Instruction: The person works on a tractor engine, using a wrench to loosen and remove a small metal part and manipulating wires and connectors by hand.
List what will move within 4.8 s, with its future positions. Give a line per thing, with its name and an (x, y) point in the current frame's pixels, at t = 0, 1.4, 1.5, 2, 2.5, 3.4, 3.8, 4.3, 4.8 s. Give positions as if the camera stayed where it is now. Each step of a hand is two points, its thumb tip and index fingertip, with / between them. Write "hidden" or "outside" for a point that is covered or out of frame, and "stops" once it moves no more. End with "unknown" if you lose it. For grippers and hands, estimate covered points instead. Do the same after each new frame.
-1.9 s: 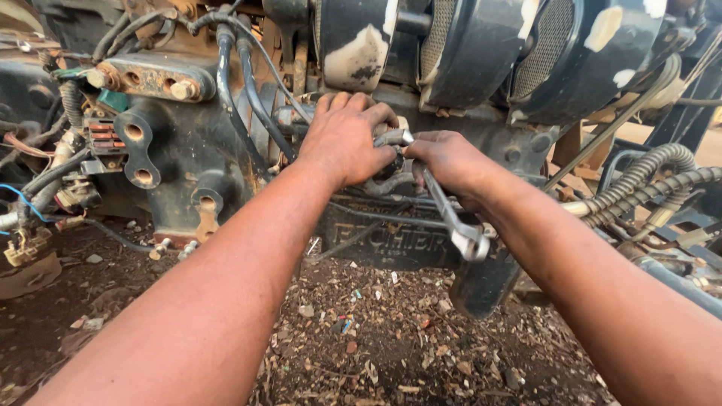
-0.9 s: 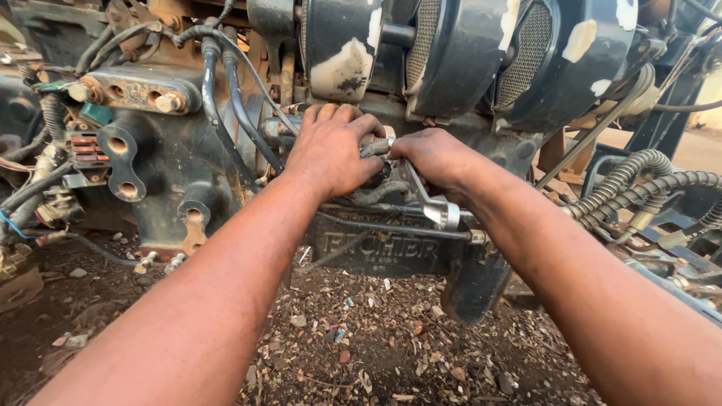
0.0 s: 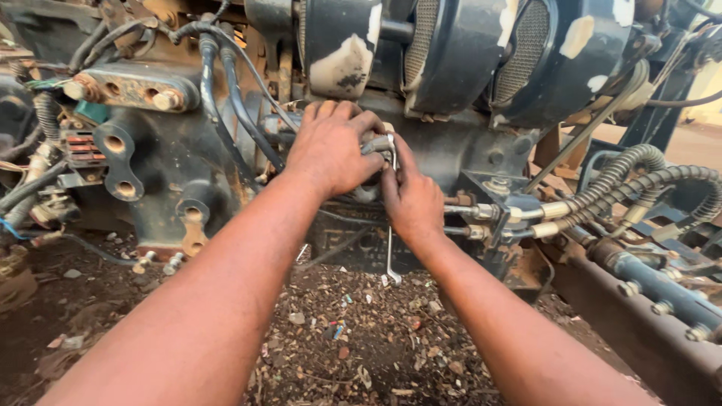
silver ring wrench: (390, 212) (395, 219) (391, 218) (400, 222) (403, 224) (402, 223) (402, 223) (406, 221) (420, 210)
right hand: (388, 170)/(396, 132) (388, 160)/(384, 149) (390, 168)/(391, 151) (389, 170)/(390, 151) (388, 171)/(390, 151) (388, 170)/(390, 151) (387, 169)/(389, 147) (391, 161)/(396, 144) (390, 150)/(383, 155)

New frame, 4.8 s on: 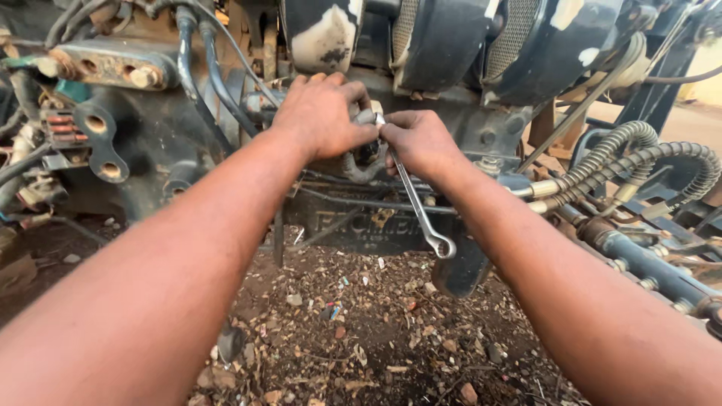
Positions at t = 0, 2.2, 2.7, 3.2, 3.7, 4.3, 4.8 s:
silver ring wrench: (408, 186) (408, 203) (406, 201) (416, 204) (405, 215) (408, 198) (409, 217)
right hand: (378, 125)/(372, 132) (397, 164)/(402, 170) (406, 168)/(406, 164) (392, 153)/(399, 156) (385, 157)/(384, 154) (386, 147)/(385, 149) (391, 162)/(390, 158)

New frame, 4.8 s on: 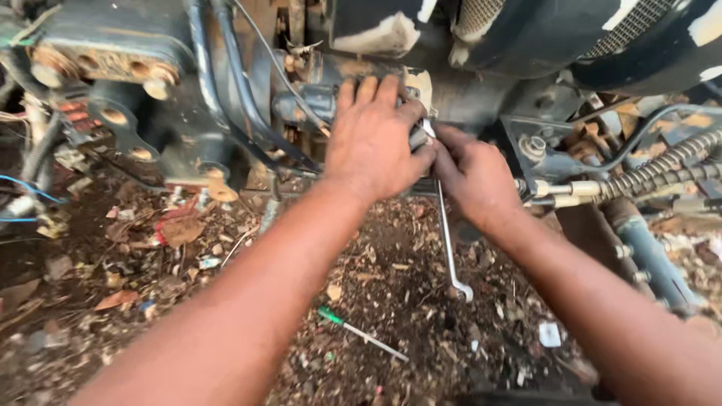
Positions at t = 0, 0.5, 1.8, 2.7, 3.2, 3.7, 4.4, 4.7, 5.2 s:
silver ring wrench: (442, 212) (461, 219) (451, 171) (452, 154) (459, 169) (443, 171) (461, 145) (457, 149) (425, 179)
left hand: (430, 154)/(412, 108) (450, 150)/(432, 105) (422, 124)/(406, 62) (422, 122)/(408, 61) (423, 124)/(412, 67) (424, 125)/(413, 74) (426, 115)/(419, 69) (427, 119)/(421, 75) (425, 121)/(404, 69)
right hand: (431, 148)/(429, 133) (449, 146)/(437, 147) (441, 103)/(432, 97) (441, 97)/(442, 87) (439, 99)/(432, 89) (438, 107)/(433, 102) (435, 89)/(432, 101) (434, 98)/(426, 112) (429, 118)/(433, 89)

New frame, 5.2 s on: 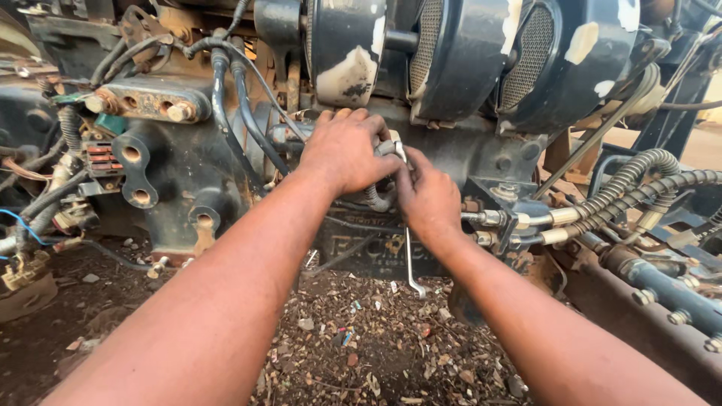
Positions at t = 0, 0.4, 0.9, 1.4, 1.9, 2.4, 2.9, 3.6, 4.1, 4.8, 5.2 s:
silver ring wrench: (406, 223) (441, 199) (405, 219) (441, 194) (418, 218) (427, 220) (443, 189) (427, 212) (416, 220) (434, 196) (448, 155)
right hand: (400, 163)/(402, 145) (404, 149)/(397, 160) (395, 167)/(399, 151) (404, 146)/(397, 157) (396, 161)/(394, 163) (410, 163)/(408, 156) (403, 155)/(397, 171) (404, 155)/(397, 157) (396, 163)/(393, 163) (401, 149)/(393, 159) (406, 142)/(401, 157)

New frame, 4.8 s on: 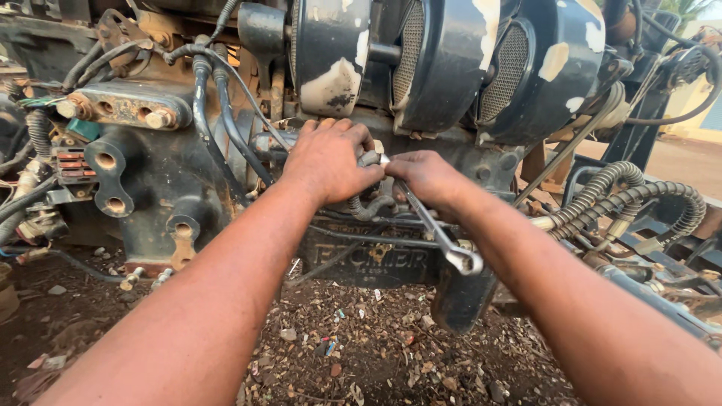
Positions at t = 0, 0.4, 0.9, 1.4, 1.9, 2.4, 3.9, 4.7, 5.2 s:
silver ring wrench: (420, 208) (433, 167) (438, 157) (385, 225) (425, 204) (387, 223) (403, 231) (427, 192) (389, 224)
right hand: (387, 162)/(378, 171) (391, 155)/(386, 169) (388, 155)/(391, 170) (381, 184)/(390, 149) (391, 160)/(386, 167) (380, 188)/(382, 148) (385, 174)/(383, 181) (390, 159)/(384, 171) (383, 182)/(387, 151)

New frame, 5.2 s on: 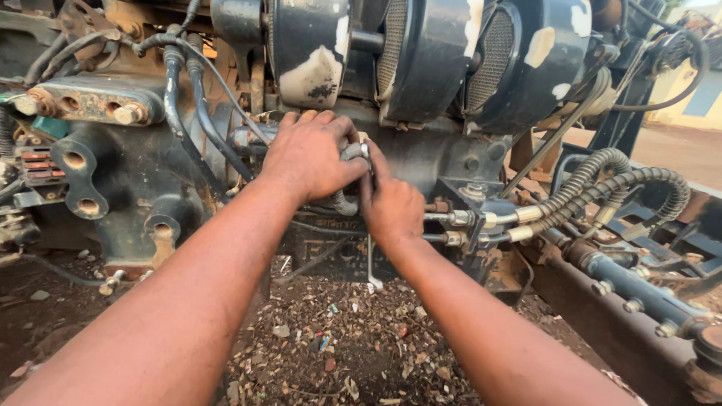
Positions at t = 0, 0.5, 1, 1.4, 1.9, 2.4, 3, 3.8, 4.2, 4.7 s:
silver ring wrench: (370, 220) (385, 225) (397, 195) (404, 196) (365, 223) (399, 211) (372, 220) (391, 213) (399, 227) (393, 210)
left hand: (360, 169)/(345, 135) (360, 169)/(343, 138) (360, 168)/(342, 137) (359, 170)/(345, 140) (359, 169)/(344, 137) (364, 168)/(346, 138) (360, 169)/(346, 141) (364, 166)/(344, 137) (365, 159)/(347, 144) (347, 160)/(347, 144)
right hand: (363, 177)/(367, 145) (364, 168)/(355, 168) (370, 155)/(365, 168) (371, 158)/(371, 175) (360, 177)/(368, 143) (370, 156)/(362, 160) (369, 176)/(374, 149) (371, 150)/(372, 166) (381, 191)/(399, 206) (376, 194)/(395, 204)

